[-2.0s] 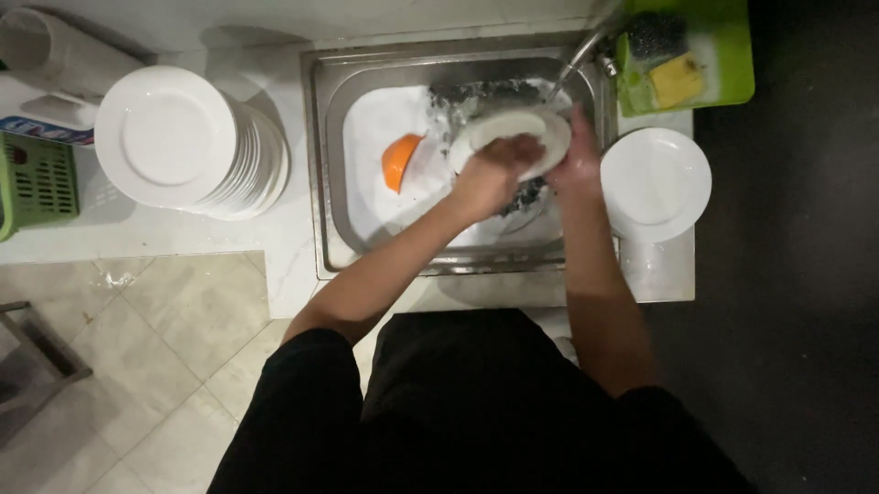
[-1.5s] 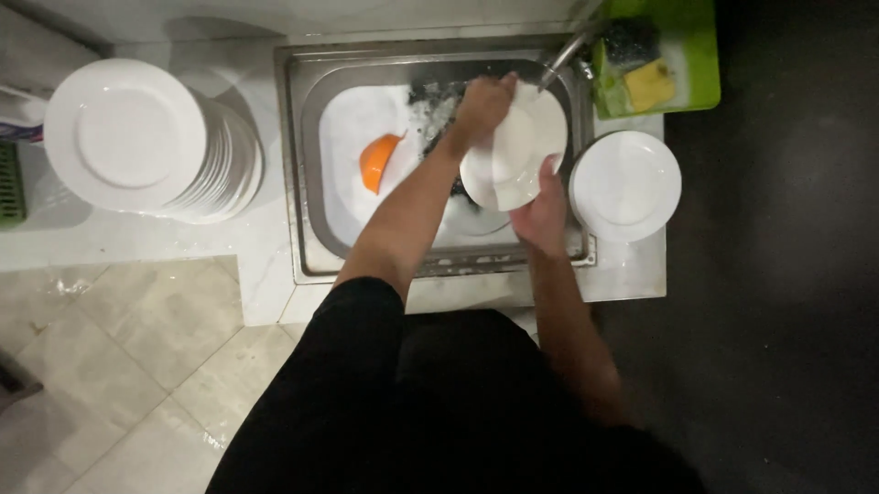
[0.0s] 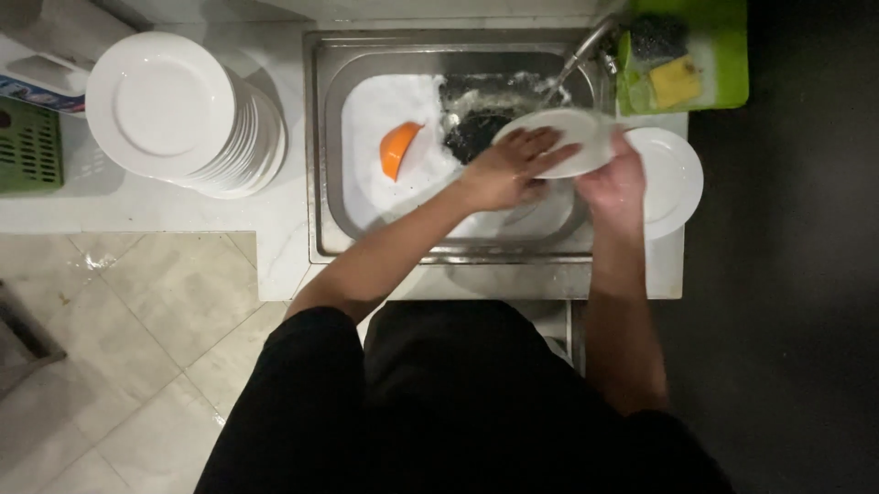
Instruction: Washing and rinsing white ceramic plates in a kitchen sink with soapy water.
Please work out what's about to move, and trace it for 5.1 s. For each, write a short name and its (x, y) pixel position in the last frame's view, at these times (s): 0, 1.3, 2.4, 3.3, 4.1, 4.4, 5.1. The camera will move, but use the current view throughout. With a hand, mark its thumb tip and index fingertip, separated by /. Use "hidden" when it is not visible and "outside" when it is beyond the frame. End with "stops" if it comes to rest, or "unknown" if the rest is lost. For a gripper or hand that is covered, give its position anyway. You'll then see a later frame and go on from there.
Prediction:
white ceramic plate: (555, 143) (165, 125) (167, 102) stops
white ceramic plate: (648, 182) (656, 189) (541, 120) (556, 120) (556, 104) (528, 114) (536, 120)
left hand: (548, 197)/(573, 148) (113, 155)/(88, 149) (564, 80)/(540, 39) (528, 118)/(556, 80) (571, 151)/(595, 119) (577, 104)/(573, 60) (575, 158)/(582, 118)
right hand: (617, 125)/(594, 117) (670, 219)/(693, 225) (602, 125)/(576, 100) (621, 121)/(584, 98) (617, 120)/(599, 92) (595, 125)/(573, 96) (608, 115)/(574, 103)

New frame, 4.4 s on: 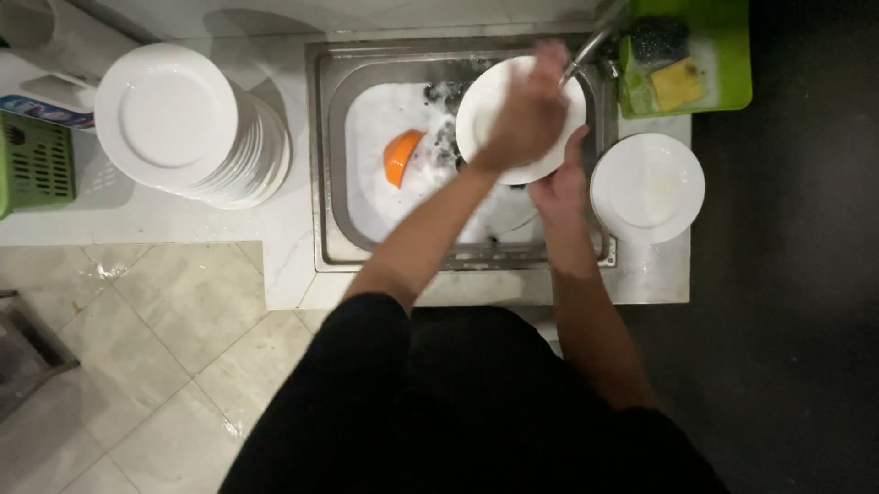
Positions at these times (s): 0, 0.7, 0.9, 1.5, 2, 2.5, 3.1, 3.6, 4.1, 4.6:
white ceramic plate: (521, 119) (530, 125) (540, 125) (533, 135) (563, 129) (539, 117) (571, 120) (529, 156) (447, 176) (148, 153)
left hand: (569, 108)/(564, 65) (569, 161)/(576, 121) (534, 165)/(543, 134) (501, 92)/(494, 109) (602, 119)/(623, 110) (575, 138)/(592, 107) (584, 148)/(588, 121) (514, 124)/(511, 115) (422, 174)/(425, 177) (189, 173)/(190, 135)
right hand: (587, 129)/(564, 100) (601, 119)/(567, 107) (590, 104)/(560, 104) (573, 126)/(576, 120) (574, 155)/(584, 122) (597, 124)/(561, 99) (634, 137)/(615, 121) (557, 186)/(545, 184) (652, 214)/(690, 211) (654, 221)/(679, 226)

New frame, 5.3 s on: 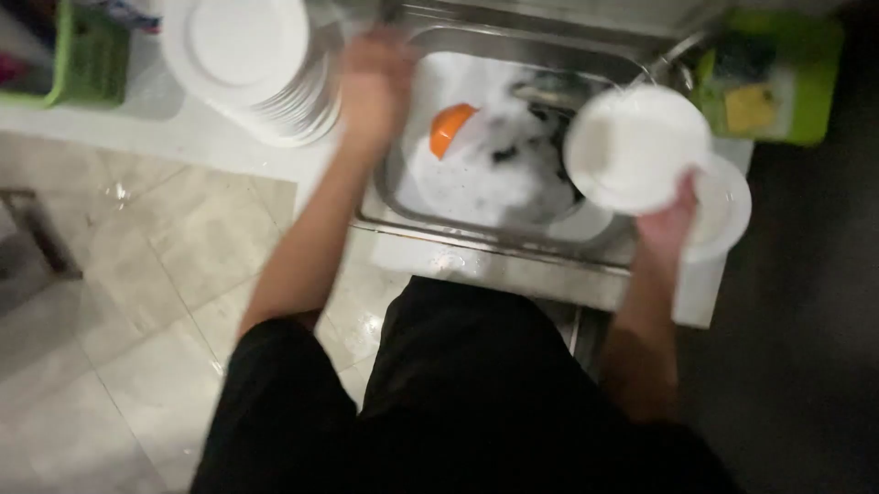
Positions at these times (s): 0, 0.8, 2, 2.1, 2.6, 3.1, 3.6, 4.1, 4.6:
white ceramic plate: (637, 150) (637, 116) (588, 111) (612, 106) (649, 112) (619, 106) (613, 118) (615, 116) (621, 97)
left hand: (408, 69)/(404, 60) (594, 148)/(616, 126) (625, 128)/(638, 109) (627, 163)/(639, 139) (593, 153)/(633, 137) (628, 149)/(670, 126) (665, 107)/(661, 71) (653, 105)/(674, 97) (609, 127)/(621, 117)
right hand: (693, 170)/(675, 141) (709, 134)/(670, 104) (657, 136)/(641, 108) (683, 132)/(651, 104) (719, 134)/(680, 103) (688, 139)/(668, 108) (679, 124)/(653, 99) (685, 136)/(663, 94) (662, 71)/(621, 68)

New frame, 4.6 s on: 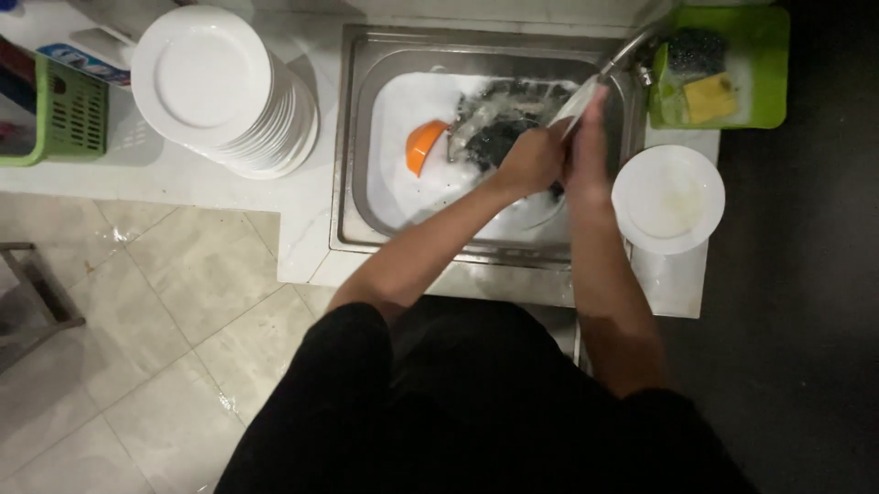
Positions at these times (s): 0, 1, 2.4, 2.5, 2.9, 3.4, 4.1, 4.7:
white ceramic plate: (575, 110) (601, 126) (591, 123) (594, 135) (543, 148) (476, 153) (194, 91) (191, 74)
white ceramic plate: (668, 199) (668, 199) (668, 199) (668, 199) (668, 199) (668, 199) (647, 194) (536, 115)
left hand: (567, 139)/(579, 128) (631, 91)/(634, 87) (592, 139)/(584, 99) (574, 115)/(556, 85) (539, 119)/(532, 128) (441, 157)/(444, 156) (231, 128)/(231, 92) (283, 97)/(266, 77)
right hand: (606, 85)/(572, 82) (645, 129)/(615, 103) (639, 132)/(615, 105) (628, 153)/(614, 128) (566, 184)/(568, 181) (674, 230)/(717, 227) (675, 215)/(693, 194) (580, 90)/(580, 86)

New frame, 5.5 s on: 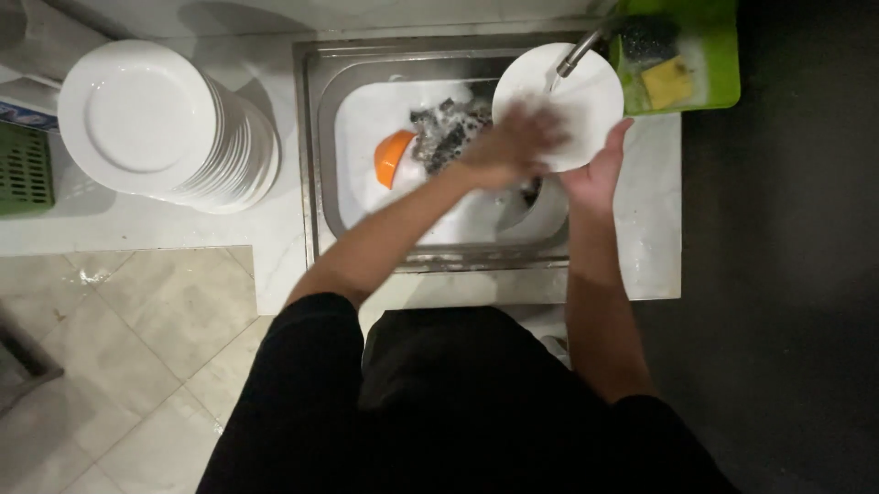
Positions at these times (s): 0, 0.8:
white ceramic plate: (558, 107) (504, 122)
left hand: (557, 162)/(576, 130) (551, 108)/(545, 63)
right hand: (631, 111)/(577, 97) (573, 119)/(544, 96)

